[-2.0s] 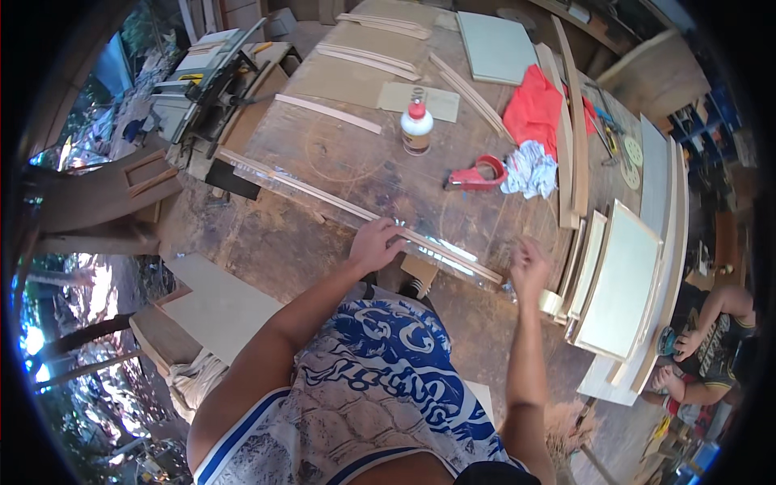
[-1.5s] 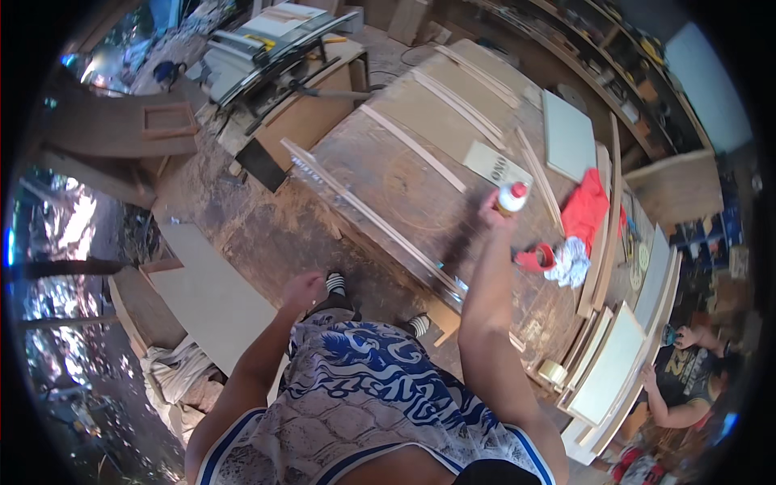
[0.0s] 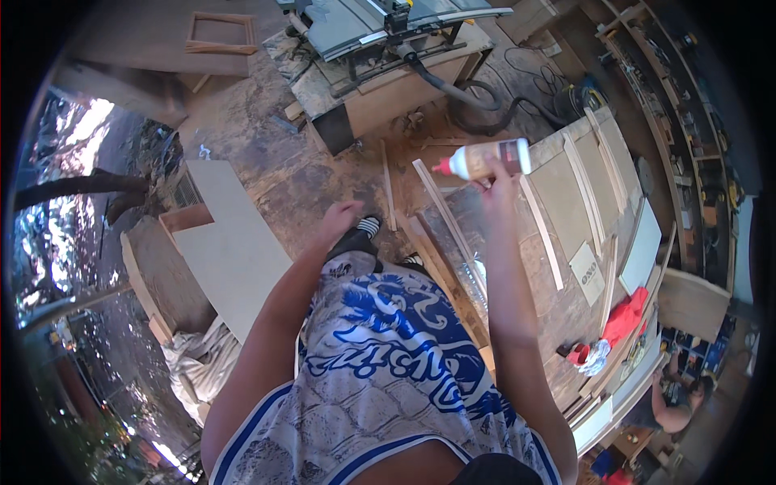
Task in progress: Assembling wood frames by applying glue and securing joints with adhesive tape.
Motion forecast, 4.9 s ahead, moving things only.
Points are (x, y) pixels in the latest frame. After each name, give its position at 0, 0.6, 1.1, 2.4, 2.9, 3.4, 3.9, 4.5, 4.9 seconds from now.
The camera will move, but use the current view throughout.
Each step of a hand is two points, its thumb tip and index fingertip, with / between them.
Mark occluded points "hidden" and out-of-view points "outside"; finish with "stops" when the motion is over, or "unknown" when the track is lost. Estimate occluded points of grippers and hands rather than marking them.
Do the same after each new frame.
glue bottle with red cap: (487, 160) (467, 173) (464, 174) (466, 184) (475, 196) (483, 215) (495, 241) (505, 274) (507, 285)
row of thin wood strips joined with tape: (467, 252) (467, 252) (486, 283) (478, 275) (475, 277) (476, 287) (472, 275) (477, 283) (480, 284)
left hand: (357, 207)/(359, 205) (424, 194)/(430, 191) (415, 187)/(426, 178) (416, 173)/(418, 174) (413, 171)/(415, 170) (410, 172)/(412, 169) stops
right hand: (489, 155)/(505, 152) (469, 175)/(488, 176) (468, 173)/(481, 175) (471, 186)/(482, 187) (475, 198)/(486, 199) (483, 216)/(494, 218) (493, 242)/(506, 243) (504, 275)/(516, 277) (506, 286)/(519, 288)

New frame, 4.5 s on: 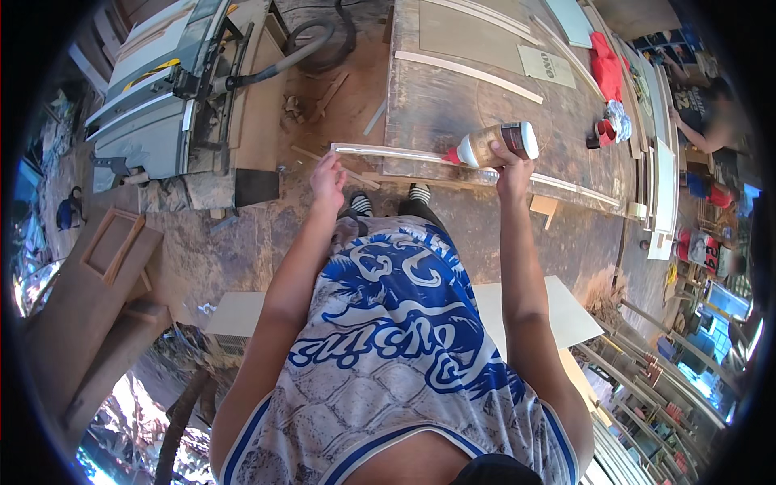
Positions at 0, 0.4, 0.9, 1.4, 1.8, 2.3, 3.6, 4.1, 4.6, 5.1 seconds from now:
glue bottle with red cap: (495, 145) (505, 151) (511, 155) (516, 155) (517, 155) (518, 156) (545, 157) (562, 164) (586, 173) (600, 181)
row of thin wood strips joined with tape: (479, 166) (483, 167) (480, 166) (482, 168) (483, 168) (483, 167) (499, 170) (506, 171) (512, 172) (519, 174)
left hand: (333, 154)/(331, 150) (332, 156)/(330, 152) (326, 158)/(322, 153) (456, 170)/(459, 153) (465, 170)/(462, 156) (463, 169)/(460, 160) (458, 169)/(456, 160) (454, 170)/(452, 159) stops
right hand: (493, 144)/(502, 133) (504, 149)/(514, 139) (512, 152)/(521, 144) (511, 155)/(523, 145) (513, 155)/(522, 146) (515, 154)/(522, 145) (544, 155)/(549, 148) (561, 163)/(566, 155) (586, 171)/(589, 164) (600, 179)/(604, 172)

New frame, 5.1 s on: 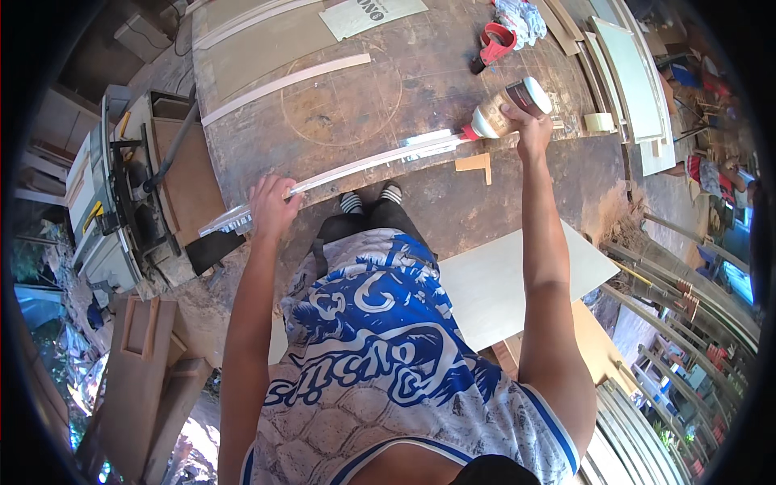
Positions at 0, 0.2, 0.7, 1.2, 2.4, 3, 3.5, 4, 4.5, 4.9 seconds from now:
glue bottle with red cap: (509, 109) (511, 110) (522, 109) (523, 109) (530, 109) (536, 110) (540, 109) (560, 106) (582, 107) (595, 110)
row of thin wood strips joined with tape: (376, 160) (377, 160) (388, 153) (388, 154) (390, 154) (401, 152) (403, 151) stops
left hand: (299, 196)/(292, 185) (298, 197)/(292, 187) (292, 197)/(284, 186) (447, 148)/(442, 137) (446, 146)/(442, 137) (474, 143)/(468, 129) stops
right hand: (506, 107)/(513, 94) (508, 107)/(514, 95) (509, 110)/(512, 100) (509, 109)/(512, 98) (516, 110)/(520, 98) (521, 111)/(524, 100) (527, 109)/(532, 95) (548, 105)/(553, 94) (572, 106)/(577, 98) (588, 108)/(594, 100)

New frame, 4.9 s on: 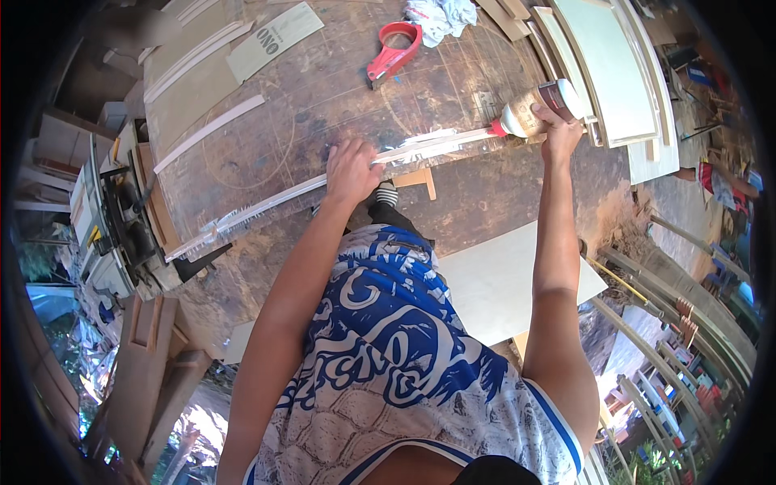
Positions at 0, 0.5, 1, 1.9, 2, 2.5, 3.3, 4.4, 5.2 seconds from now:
glue bottle with red cap: (538, 109) (555, 120) (554, 131) (287, 83) (286, 81) (303, 55) stops
row of thin wood strips joined with tape: (323, 181) (322, 181) (321, 180) (291, 196) stops
left hand: (381, 166)/(372, 158) (381, 165)/(372, 157) (378, 166)/(372, 158) (264, 240)/(262, 235) (255, 247)/(253, 243) (239, 245)/(239, 240) (323, 337)/(324, 336) (333, 334)/(334, 333) (231, 278)/(233, 276)
right hand: (535, 106)/(546, 95) (557, 115)/(566, 105) (551, 126)/(566, 121) (331, 59)/(315, 68) (328, 56)/(310, 65) (352, 64)/(320, 71) outside outside unknown

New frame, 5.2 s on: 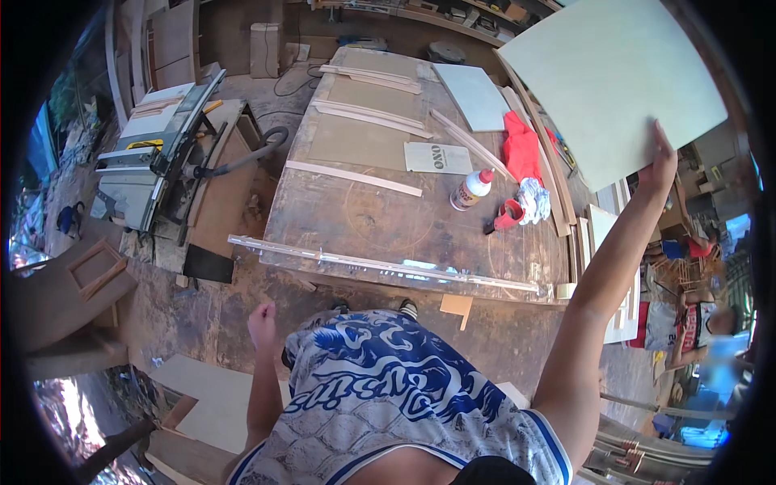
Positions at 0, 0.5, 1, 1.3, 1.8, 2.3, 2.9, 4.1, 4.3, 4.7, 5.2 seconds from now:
pale plywood panel: (612, 85) (379, 178) (309, 189) (311, 183) (267, 177) (252, 191) (248, 189) (237, 194) (235, 195) (234, 201) (266, 217)
row of thin wood strips joined with tape: (382, 266) (382, 266) (382, 266) (382, 266) (382, 266) (369, 261) (374, 257) (360, 253) (361, 255) (363, 275) (363, 275)
left hand: (272, 305)/(271, 305) (256, 255)/(261, 252) (255, 259)/(263, 249) (248, 256)/(258, 246) (222, 238)/(223, 235) (260, 246)/(257, 244) (265, 242)/(264, 238) (268, 240)/(265, 239) (267, 241)/(265, 239) (139, 185)/(125, 171) (231, 129)/(242, 118)
right hand: (651, 120)/(652, 111) (445, 191)/(451, 176) (386, 200)/(387, 189) (414, 184)/(411, 173) (345, 192)/(346, 189) (320, 205)/(325, 202) (316, 205)/(321, 202) (310, 205)/(316, 204) (312, 208)/(316, 206) (302, 214)/(313, 215) (338, 268)/(338, 255)

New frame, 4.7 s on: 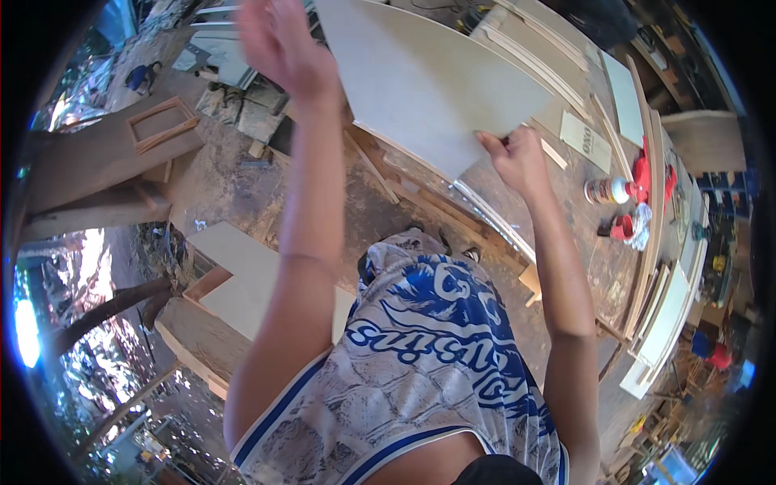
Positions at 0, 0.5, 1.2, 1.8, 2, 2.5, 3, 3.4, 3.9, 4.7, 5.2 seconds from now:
pale plywood panel: (430, 87) (457, 123) (339, 88) (321, 79) (329, 91) (345, 95) (349, 98) (357, 94) (362, 100) (449, 119) (451, 116)
roll of clear tape: hidden hidden hidden (524, 291) (547, 316) (613, 356) (625, 321) (613, 320) (614, 318) (619, 316) (641, 330)
row of thin wood strips joined with tape: (467, 194) (467, 194) (467, 194) (467, 194) (500, 257) (614, 301) (597, 260) (581, 250) (589, 255) (544, 232) (544, 232)
left hand: (299, 15)/outside (452, 10)/(457, 5) outside outside outside outside outside outside outside (481, 11)/(440, 28) (472, 14)/(449, 21)
right hand: (481, 136)/(488, 142) (498, 210)/(504, 197) (515, 303)/(515, 298) (523, 291)/(521, 289) (549, 321)/(548, 321) (624, 357)/(624, 355) (633, 314)/(632, 312) (621, 311)/(619, 309) (622, 313)/(623, 309) (628, 299)/(641, 306) (630, 207)/(638, 186)

